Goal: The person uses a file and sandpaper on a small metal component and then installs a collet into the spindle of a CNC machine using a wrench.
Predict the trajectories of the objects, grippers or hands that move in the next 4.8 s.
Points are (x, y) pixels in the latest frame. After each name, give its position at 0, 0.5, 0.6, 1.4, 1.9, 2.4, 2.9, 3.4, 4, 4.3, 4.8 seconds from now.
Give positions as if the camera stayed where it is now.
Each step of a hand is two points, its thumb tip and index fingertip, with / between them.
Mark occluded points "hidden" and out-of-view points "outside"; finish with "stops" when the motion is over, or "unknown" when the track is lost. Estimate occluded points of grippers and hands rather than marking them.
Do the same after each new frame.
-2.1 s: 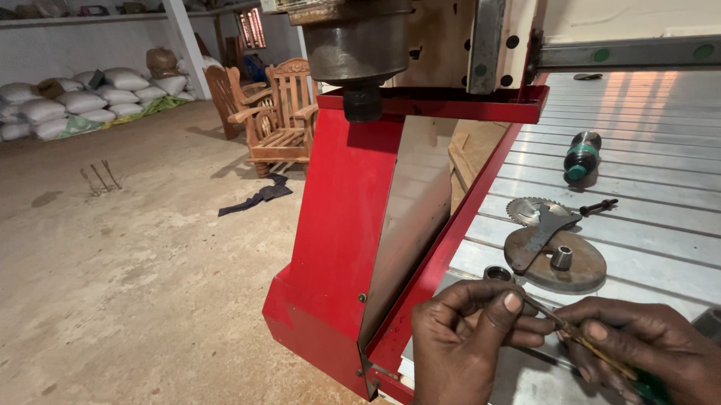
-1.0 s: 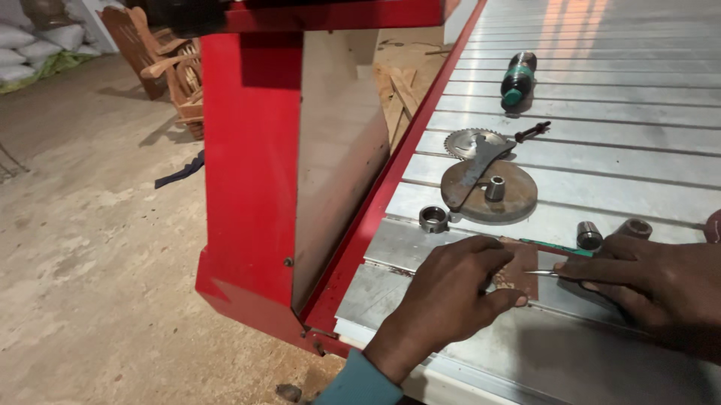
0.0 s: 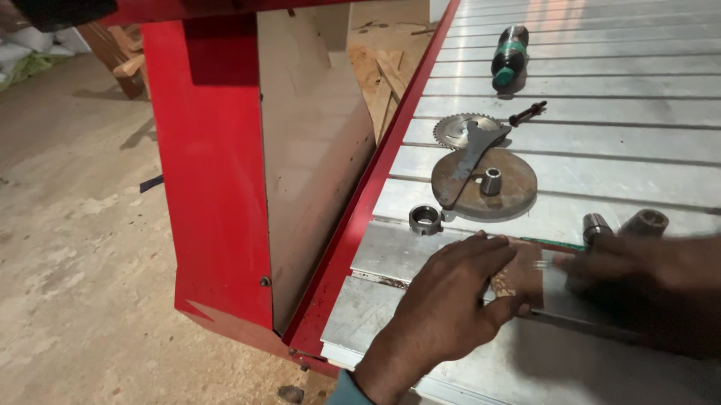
thin metal tool with green handle: (554, 263) (550, 268) (545, 281) (564, 290) (571, 285) (570, 283) (571, 279) (574, 283) (573, 278) (557, 266) (557, 263)
left hand: (524, 307)/(512, 253) (525, 310)/(495, 220) (524, 312)/(493, 214) (527, 311)/(487, 215) stops
right hand: (596, 300)/(560, 266) (599, 309)/(562, 281) (601, 318)/(562, 293) (592, 310)/(554, 273) (604, 329)/(557, 277) (601, 310)/(550, 261) (608, 307)/(558, 272) (584, 303)/(549, 261) (597, 317)/(552, 277) (595, 298)/(556, 264) (603, 307)/(551, 255)

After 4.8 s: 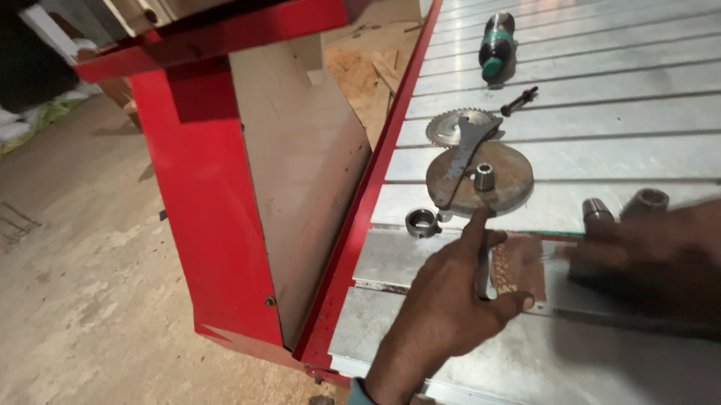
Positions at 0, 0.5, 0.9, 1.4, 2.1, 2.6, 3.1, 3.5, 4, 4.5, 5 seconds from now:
thin metal tool with green handle: (563, 251) (560, 249) (570, 262) (565, 258) (558, 267) (557, 245) (553, 244) (548, 247) (558, 236) (549, 260) (570, 246)
left hand: (525, 304)/(477, 208) (524, 304)/(474, 206) (526, 303)/(476, 207) (526, 302)/(477, 203) (526, 305)/(477, 208) (529, 306)/(480, 208) (531, 304)/(481, 205) (529, 306)/(480, 209) (530, 305)/(483, 209) (527, 305)/(475, 203) (531, 300)/(499, 227)
right hand: (616, 293)/(557, 243) (613, 282)/(563, 248) (620, 293)/(565, 260) (610, 293)/(561, 254) (610, 303)/(566, 261) (612, 296)/(561, 252) (604, 282)/(554, 248) (613, 295)/(555, 245) (622, 294)/(554, 246) (608, 273)/(553, 248) (583, 249)/(568, 245)

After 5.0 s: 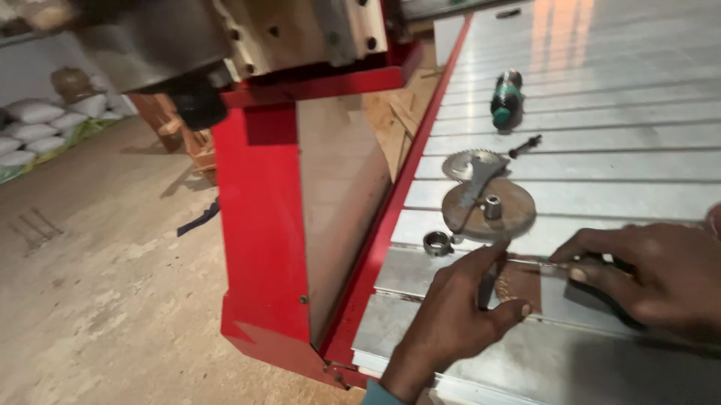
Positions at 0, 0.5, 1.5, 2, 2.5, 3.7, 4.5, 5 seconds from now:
thin metal tool with green handle: (561, 267) (547, 282) (537, 286) (509, 244) (282, 32) (229, 78) (212, 71) (217, 82)
black threaded spindle shaft: (201, 106) (201, 106) (201, 106) (201, 106) (201, 106) (144, 117) (149, 114) (136, 112)
left hand: (527, 306)/(501, 245) (488, 299)/(491, 278) (432, 288)/(462, 298) (401, 264)/(419, 261) (92, 148)/(127, 114) (75, 129)/(122, 111) (87, 130)/(123, 96) (75, 126)/(114, 93)
right hand: (572, 269)/(559, 267) (572, 284)/(557, 279) (559, 287)/(548, 280) (527, 251)/(520, 240) (316, 47)/(300, 27) (296, 87)/(241, 58) (230, 82)/(225, 45) (241, 103)/(249, 61)

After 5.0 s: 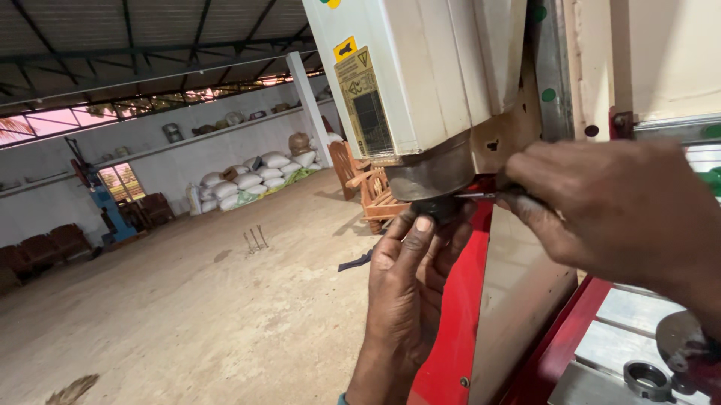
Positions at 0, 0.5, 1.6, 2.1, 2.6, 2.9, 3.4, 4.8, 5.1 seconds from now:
thin metal tool with green handle: (493, 196) (491, 198) (486, 200) (489, 201) (485, 201) stops
left hand: (426, 218)/(438, 198) (429, 217)/(448, 197) (433, 220)/(443, 202) (433, 219)/(445, 198) (438, 222)/(441, 206) (444, 224)/(429, 209) (448, 230)/(434, 203) (450, 226)/(444, 199) (431, 224)/(440, 205)
right hand: (508, 213)/(521, 185) (511, 208)/(506, 192) (505, 212)/(501, 191) (508, 216)/(511, 196) (509, 206)/(525, 198) (514, 205)/(521, 201) stops

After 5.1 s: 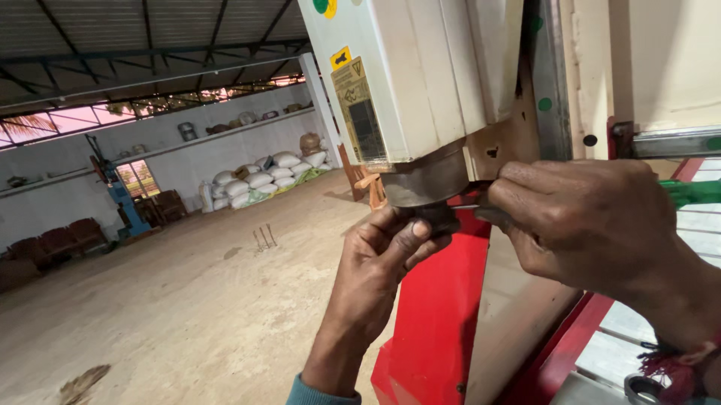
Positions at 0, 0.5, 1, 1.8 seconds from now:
left hand: (425, 224)/(435, 206) (432, 226)/(437, 206) (427, 223)/(430, 202) (446, 228)/(431, 199)

